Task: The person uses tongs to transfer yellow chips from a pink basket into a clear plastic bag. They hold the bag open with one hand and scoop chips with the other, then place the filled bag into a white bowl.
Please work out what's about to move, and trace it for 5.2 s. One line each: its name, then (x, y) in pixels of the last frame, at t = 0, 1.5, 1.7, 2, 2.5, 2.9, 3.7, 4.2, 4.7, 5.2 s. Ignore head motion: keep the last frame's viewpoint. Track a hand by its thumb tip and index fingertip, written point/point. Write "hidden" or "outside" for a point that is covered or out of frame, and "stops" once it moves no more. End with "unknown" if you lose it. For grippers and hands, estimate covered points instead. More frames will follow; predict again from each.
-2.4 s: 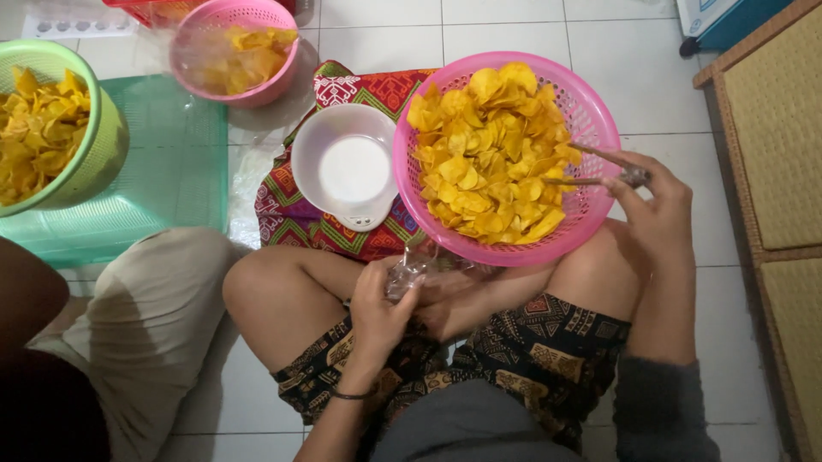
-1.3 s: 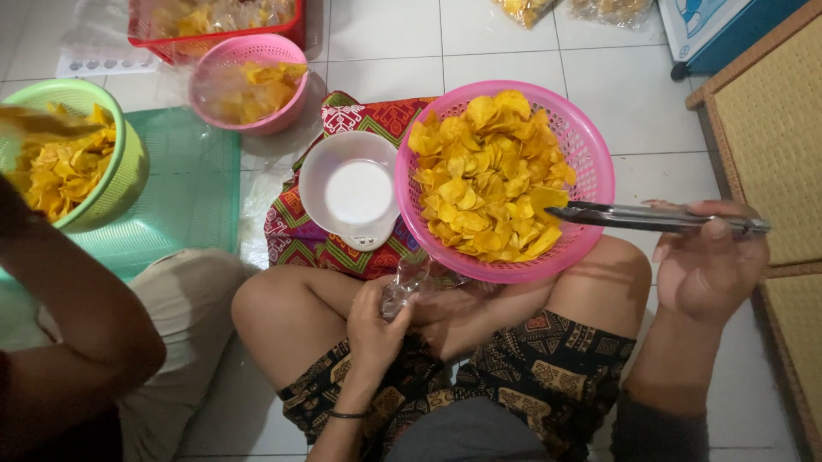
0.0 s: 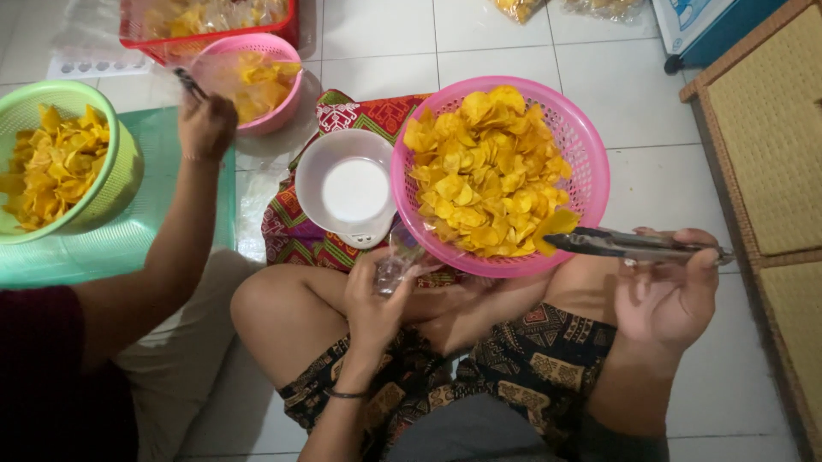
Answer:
metal tongs: (638, 245) (603, 252) (584, 266) (537, 283) (527, 303) (549, 299) (623, 232) (528, 126) (523, 121) (549, 106)
clear plastic bag: (399, 261) (441, 253) (443, 266) (464, 287) (468, 310) (473, 312) (416, 283) (217, 276) (208, 279) (210, 278)
yellow chip: (555, 228) (451, 240) (452, 255) (444, 290) (448, 316) (449, 315) (394, 292) (219, 287) (203, 293) (202, 289)
left hand: (413, 271)/(392, 249) (447, 269)/(426, 245) (445, 283)/(427, 256) (448, 300)/(435, 273) (470, 326)/(460, 284) (474, 328)/(458, 287) (417, 295)/(406, 275) (242, 274)/(214, 267) (221, 276)/(208, 271) (220, 271)/(210, 268)
right hand: (708, 253)/(678, 241) (660, 273)/(653, 249) (623, 282)/(616, 260) (557, 288)/(550, 271) (541, 304)/(534, 294) (568, 298)/(565, 289) (650, 233)/(668, 234) (519, 122)/(524, 112) (511, 113)/(525, 104) (520, 117)/(538, 103)

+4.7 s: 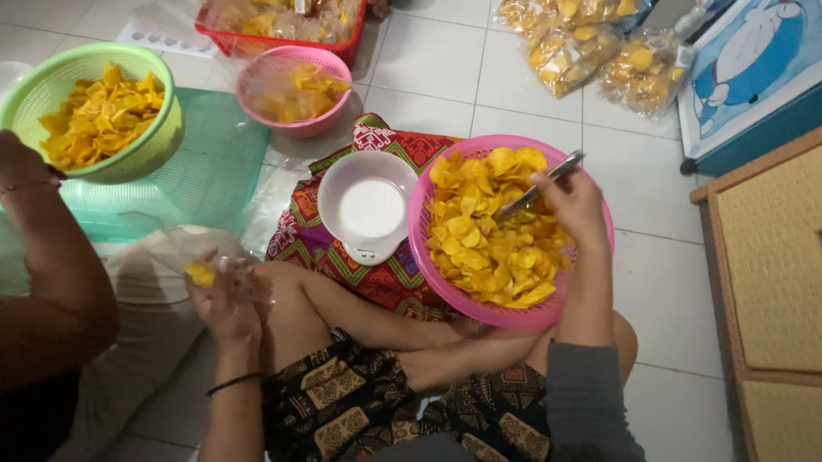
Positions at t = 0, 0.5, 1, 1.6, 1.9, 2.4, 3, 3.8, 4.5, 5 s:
metal tongs: (539, 187) (566, 179) (578, 190) (580, 182) (582, 181) (654, 194) (601, 209) (607, 180) (599, 198) (630, 182)
clear plastic bag: (209, 261) (211, 261) (213, 265) (444, 202) (462, 203) (485, 203) (474, 202) (477, 192) (477, 203) (473, 189)
yellow chip: (200, 273) (201, 269) (200, 269) (429, 212) hidden hidden hidden hidden hidden hidden
yellow chip: hidden hidden (536, 171) (536, 173) (532, 171) (559, 160) (507, 205) (505, 186) (511, 202) (472, 196)
left hand: (222, 261)/(211, 253) (223, 256)/(214, 251) (220, 256)/(212, 251) (465, 212)/(447, 193) (468, 221)/(453, 201) (476, 224)/(453, 210) (477, 227)/(456, 210) (478, 222)/(460, 193) (474, 233)/(454, 200) (476, 223)/(457, 192)
right hand: (530, 178)/(544, 173) (537, 183)/(556, 175) (570, 175)/(575, 180) (575, 173)/(595, 164) (579, 174)/(587, 170) (680, 191)/(675, 190) (588, 200)/(597, 197) (613, 161)/(618, 170) (577, 190)/(586, 178) (645, 185)/(639, 166)

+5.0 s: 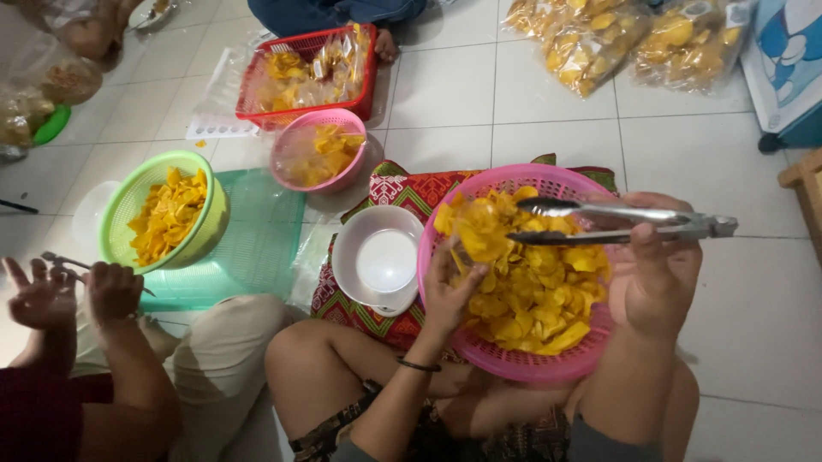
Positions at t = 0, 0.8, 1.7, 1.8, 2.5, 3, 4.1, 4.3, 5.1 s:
metal tongs: (622, 222) (645, 270) (637, 284) (617, 285) (560, 309) (532, 311) (510, 333) (541, 333) (627, 302)
clear plastic bag: (478, 231) (498, 259) (503, 269) (503, 270) (497, 289) (485, 289) (487, 291) (493, 291) (517, 278)
yellow chip: (480, 236) hidden (494, 265) (491, 268) hidden hidden hidden hidden hidden
left hand: (484, 267)/(463, 236) (499, 285)/(477, 247) (497, 291)/(479, 261) (497, 294)/(478, 259) (523, 305)/(475, 251) (500, 292)/(477, 261) (489, 293)/(485, 280) (502, 300)/(471, 254) (498, 294)/(468, 257)
right hand: (636, 226)/(632, 201) (624, 259)/(647, 248) (607, 286)/(623, 268) (589, 291)/(605, 272) (534, 328)/(536, 293) (500, 318)/(511, 287) (482, 346)/(483, 309) (507, 344)/(513, 313) (638, 308)/(659, 284)

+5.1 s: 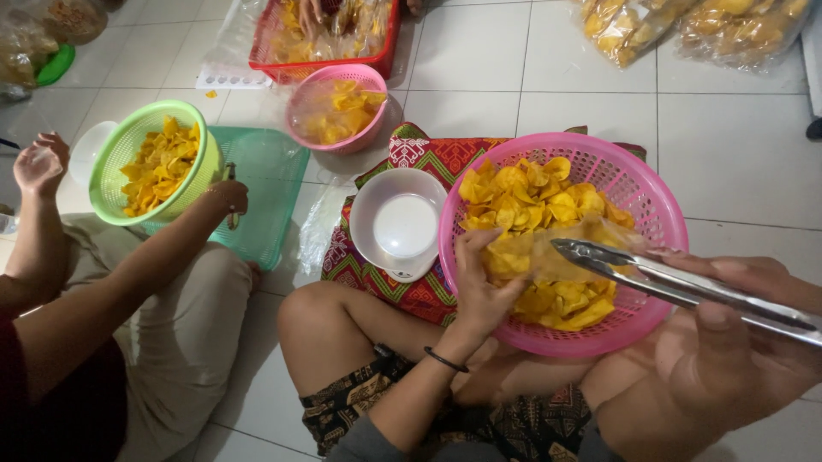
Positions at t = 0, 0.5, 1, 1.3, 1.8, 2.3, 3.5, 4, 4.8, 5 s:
metal tongs: (694, 290) (704, 272) (778, 208) (631, 205) (623, 205) (648, 212) (584, 226) (706, 216) (743, 209) (742, 210)
clear plastic bag: (550, 257) (546, 243) (480, 202) (483, 193) (470, 194) (476, 197) (487, 196) (495, 202) (518, 207) (518, 208)
left hand: (527, 272)/(500, 231) (517, 274)/(499, 245) (487, 237)/(459, 229) (487, 238)/(451, 220) (486, 233)/(453, 220) (486, 235)/(453, 228) (491, 238)/(459, 220) (492, 235)/(468, 217) (502, 242)/(479, 216) (499, 246)/(477, 219)
right hand: (708, 297)/(732, 273) (701, 272)/(731, 242) outside (608, 201)/(643, 182) (590, 215)/(608, 195) (631, 212)/(641, 196) (555, 245)/(563, 213) (696, 209)/(715, 204) (771, 211)/(775, 202) (764, 214)/(771, 204)

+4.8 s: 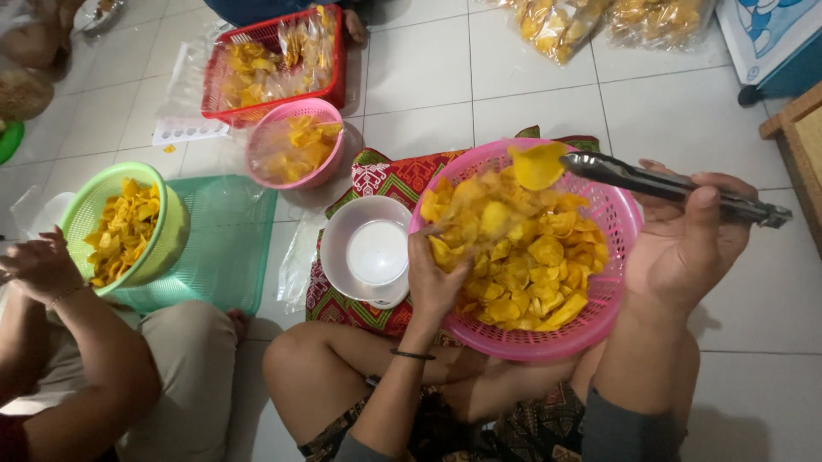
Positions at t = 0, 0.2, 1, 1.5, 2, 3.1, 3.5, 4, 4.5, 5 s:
metal tongs: (674, 190) (673, 192) (648, 211) (636, 218) (579, 195) (591, 221) (543, 233) (533, 225) (550, 229) (526, 243)
clear plastic bag: (478, 216) (479, 216) (483, 217) (487, 218) (425, 210) (459, 213) (457, 212) (459, 211) stops
yellow chip: (537, 166) (540, 177) (518, 186) hidden hidden hidden hidden hidden hidden hidden
left hand: (469, 253)/(442, 231) (468, 257)/(441, 233) (470, 256)/(442, 234) (472, 263)/(444, 235) (451, 248)/(423, 233) (464, 256)/(429, 235) stops
right hand: (697, 189)/(701, 179) (692, 193)/(698, 181) (646, 206)/(663, 199) (636, 232)/(670, 213) (561, 201)/(582, 177) (577, 226)/(596, 204) (530, 233)/(532, 210) (514, 238)/(537, 201) (541, 227)/(554, 234) (518, 252)/(520, 220)

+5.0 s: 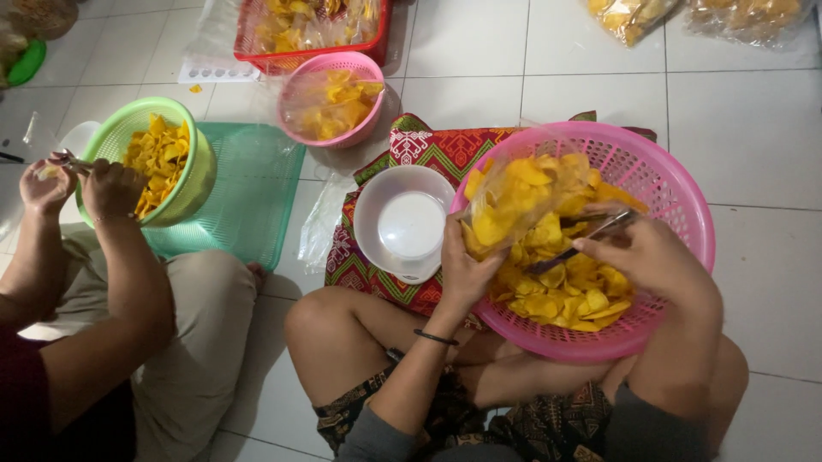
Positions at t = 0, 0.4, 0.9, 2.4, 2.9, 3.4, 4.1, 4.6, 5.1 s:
metal tongs: (584, 239) (566, 241) (563, 239) (563, 237) (562, 240) (625, 220) (624, 210) (668, 208) (668, 207)
right hand: (576, 248)/(579, 213) (546, 254)/(566, 210) (544, 252)/(556, 211) (543, 247)/(553, 217) (546, 251)/(557, 214) (602, 228)/(598, 219) (583, 231)/(607, 199) (641, 217)/(658, 189) (639, 208)/(647, 199)

